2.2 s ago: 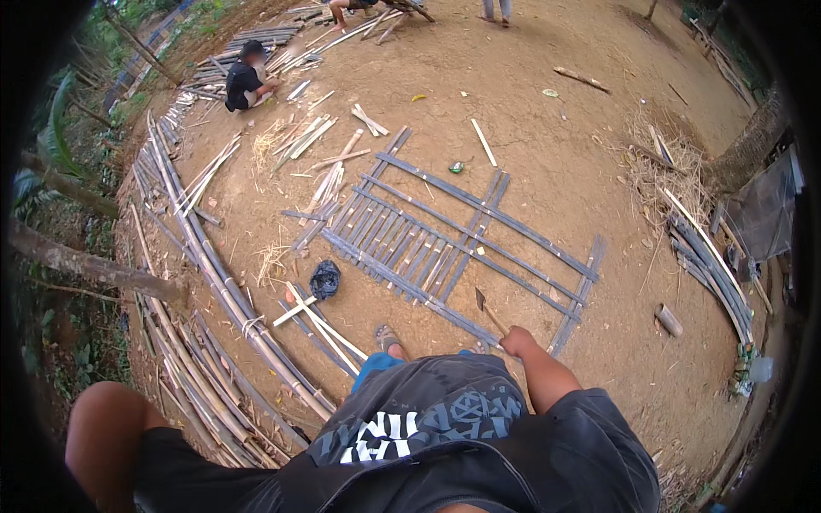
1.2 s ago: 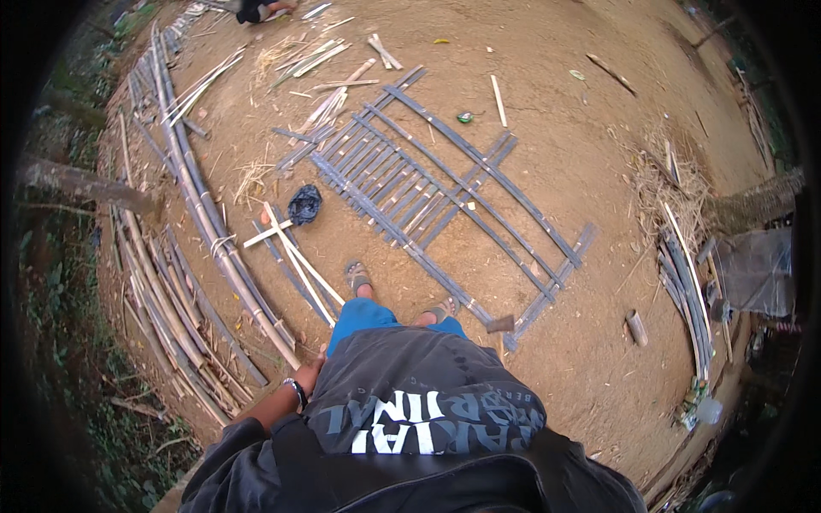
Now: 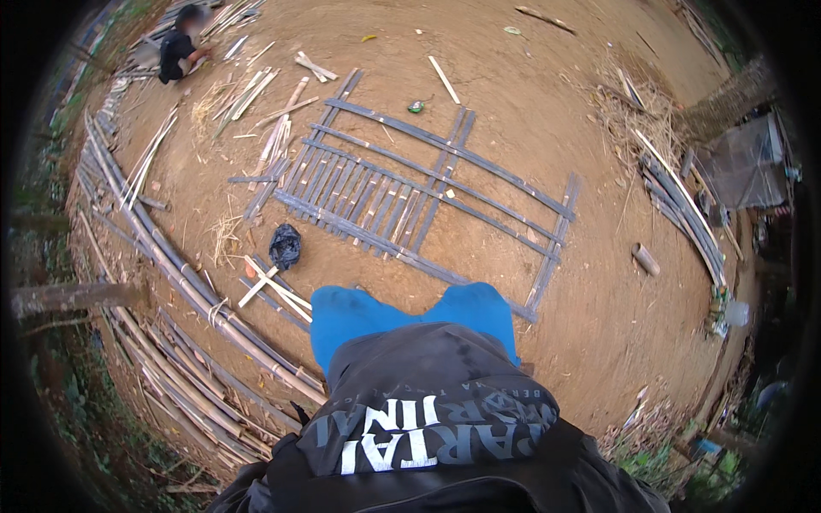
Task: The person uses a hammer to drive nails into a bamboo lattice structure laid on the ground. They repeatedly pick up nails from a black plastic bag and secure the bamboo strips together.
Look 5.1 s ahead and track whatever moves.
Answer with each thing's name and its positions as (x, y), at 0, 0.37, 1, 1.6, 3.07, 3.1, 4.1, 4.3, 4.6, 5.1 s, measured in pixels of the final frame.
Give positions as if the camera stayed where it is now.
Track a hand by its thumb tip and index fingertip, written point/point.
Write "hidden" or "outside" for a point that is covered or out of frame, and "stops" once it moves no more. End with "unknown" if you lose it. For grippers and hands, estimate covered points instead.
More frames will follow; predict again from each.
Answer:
hatchet with wooden handle: hidden (518, 369) (530, 373) (541, 365) (506, 313) (503, 312) (480, 322) (475, 334) (476, 343) (456, 328)
left hand: (322, 404)/(324, 404) (317, 394)/(318, 392) (326, 379)/(327, 376) (355, 382)/(346, 376) (372, 385)/(366, 383) (372, 387)/(366, 384) (327, 326)/(319, 323) (330, 329)/(321, 326) (318, 324)/(312, 322) (309, 312)/(302, 308)
right hand: (497, 391)/(500, 384) (500, 411)/(499, 403) (522, 432)/(514, 420) (538, 425)/(526, 416) (516, 344)/(518, 333) (515, 344)/(517, 332) (488, 360)/(497, 349) (484, 370)/(493, 361) (479, 376)/(486, 372) (465, 362)/(468, 359)

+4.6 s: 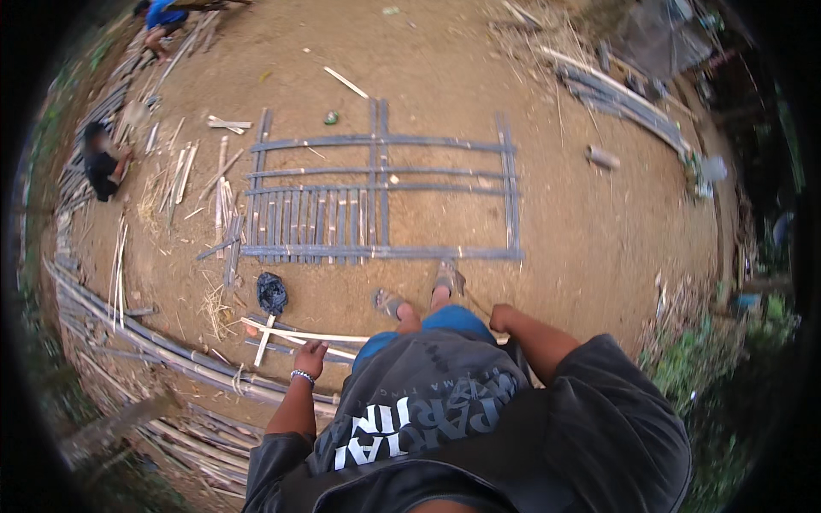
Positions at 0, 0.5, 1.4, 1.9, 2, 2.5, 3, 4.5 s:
hatchet with wooden handle: (473, 300) (449, 294) (465, 305) (462, 298) (469, 297) (459, 289) (449, 280) (400, 243)
left hand: (326, 344)/(320, 346) (312, 336)/(306, 336) (378, 310)/(391, 286) outside outside (442, 281)/(469, 275) (393, 372)/(390, 384) (282, 291)/(273, 301)
right hand: (490, 328)/(496, 323) (470, 321)/(473, 317) (486, 329)/(490, 325) (489, 326)/(496, 314) (494, 327)/(501, 315) (497, 317)/(504, 304) (475, 301)/(481, 287) (413, 261)/(412, 256)

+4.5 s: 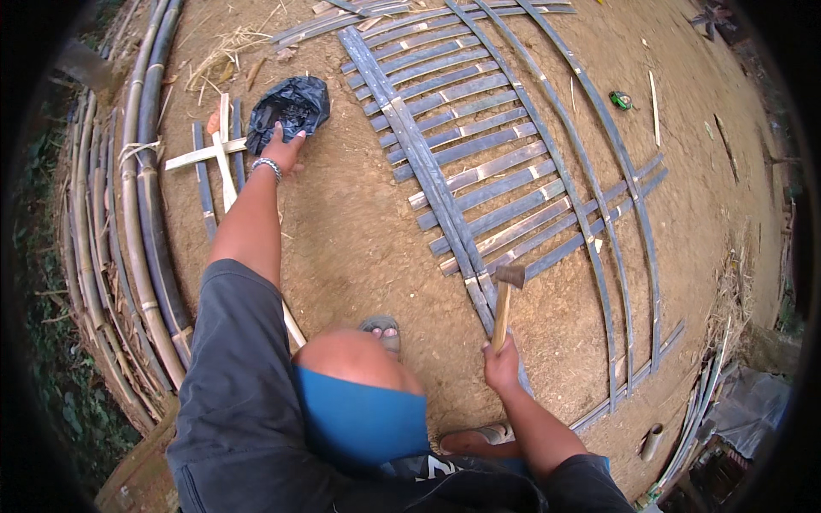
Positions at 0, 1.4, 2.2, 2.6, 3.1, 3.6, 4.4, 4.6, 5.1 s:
hatchet with wooden handle: (504, 305) (473, 309) (478, 308) (491, 299) (508, 291) (497, 294) (589, 200) (616, 161) (518, 120)
black plastic bag: (290, 112) (302, 211) (305, 211) stops
small metal nail: hidden hidden hidden (309, 198) (387, 176) (389, 175) (401, 198) (395, 197) (386, 176)
left hand: (305, 132)/(280, 127) (325, 206)/(330, 198) (324, 207)/(322, 198) (317, 199)/(314, 196) (387, 185)/(389, 175) (390, 191)/(387, 170) (392, 206)/(400, 196) (389, 208)/(398, 200) (379, 181)/(379, 179)
right hand: (486, 345)/(493, 338) (475, 352)/(482, 343) (477, 353)/(484, 341) (478, 342)/(487, 336) (486, 334)/(493, 331) (474, 337)/(484, 333) (562, 242)/(567, 240) (594, 212)/(597, 207) (521, 169)/(525, 166)

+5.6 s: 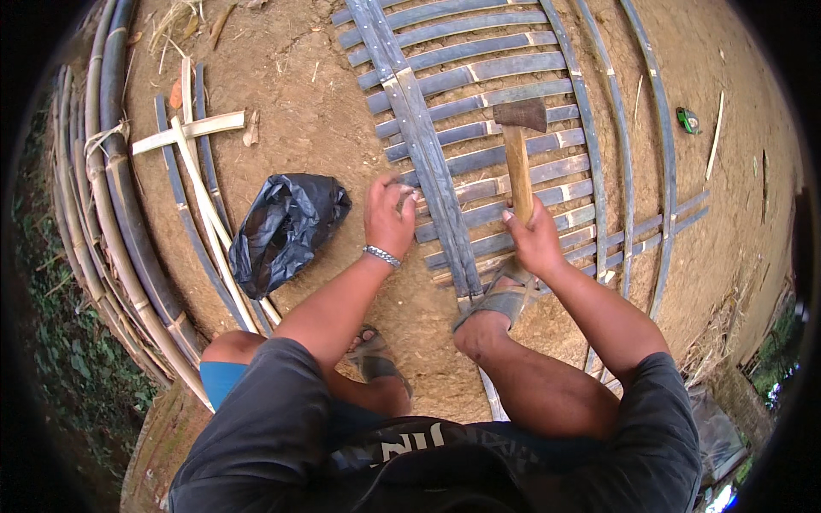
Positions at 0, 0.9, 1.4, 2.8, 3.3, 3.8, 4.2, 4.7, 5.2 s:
hatchet with wooden handle: (518, 164) (500, 206) (500, 209) (519, 189) (519, 196) (554, 175) (530, 185) (517, 189) (489, 202)
small metal nail: (413, 194) (400, 193) (439, 175) (468, 185) (468, 187) (467, 188) (467, 189) (440, 176) (441, 178)
left hand: (410, 197)/(405, 193) (399, 195)/(397, 190) (441, 176)/(439, 174) (469, 188)/(466, 184) (482, 222)/(482, 218) (487, 219)/(486, 215) (469, 191)/(463, 186) (445, 179)/(438, 178) (444, 180)/(438, 179)
right hand: (506, 215)/(512, 204) (479, 255)/(485, 246) (475, 255)/(483, 246) (492, 237)/(497, 228) (498, 245)/(501, 239) (537, 214)/(539, 214) (513, 228)/(513, 225) (498, 238)/(501, 237) (505, 241)/(508, 216)

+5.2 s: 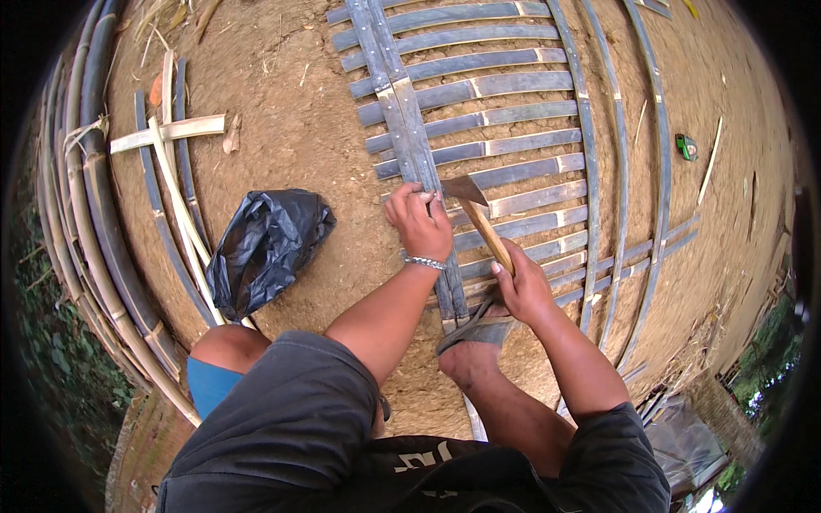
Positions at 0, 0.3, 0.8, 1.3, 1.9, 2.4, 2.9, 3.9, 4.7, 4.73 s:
hatchet with wooden handle: (482, 224) (473, 222) (475, 230) (490, 223) (619, 315) (598, 230) (567, 226) (517, 207) (478, 182) (476, 178)
small metal nail: (432, 196) (432, 198) (437, 195) (435, 195) (432, 190) (431, 184) (424, 180) (428, 178) stops
left hand: (436, 198)/(429, 197) (434, 203)/(428, 198) (436, 205)/(430, 198) (438, 200)/(431, 196) (436, 194)/(429, 190) (437, 187)/(427, 184) (429, 184)/(419, 181) (431, 183)/(422, 179) (433, 184)/(427, 185) (433, 184)/(427, 185)
right hand: (496, 267)/(501, 240) (500, 264)/(500, 236) (501, 271)/(500, 243) (504, 263)/(507, 236) (599, 358)/(607, 341) (578, 277)/(584, 256) (558, 276)/(555, 259) (516, 252)/(519, 234) (491, 229)/(496, 200) (489, 227)/(493, 198)

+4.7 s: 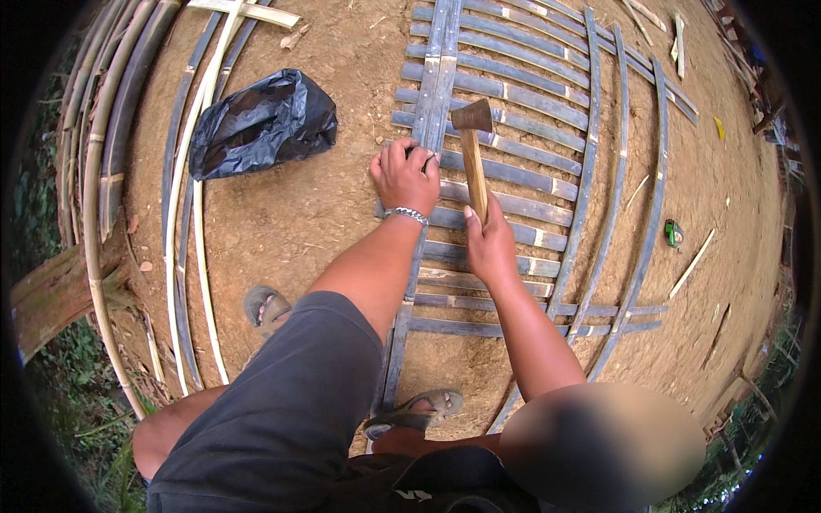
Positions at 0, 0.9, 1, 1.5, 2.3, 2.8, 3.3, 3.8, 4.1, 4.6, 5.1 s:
hatchet with wooden handle: (473, 163) (470, 197) (475, 198) (471, 187) (488, 187) (519, 191) (473, 202) (495, 204) (515, 203) (500, 206) (469, 192)
left hand: (432, 158)/(425, 157) (432, 168)/(425, 165) (432, 169)/(426, 165) (433, 167)/(427, 164) (433, 164)/(427, 161) (413, 168)/(392, 149) (414, 176)/(400, 149) stops
right hand: (469, 211)/(481, 190) (480, 240)/(486, 213) (481, 237)/(486, 208) (488, 234)/(490, 203) (491, 232)/(500, 206) (508, 246)/(520, 222) (478, 244)/(486, 212) (485, 240)/(490, 208) (490, 243)/(499, 213) (484, 234)/(491, 206) (487, 240)/(489, 203)

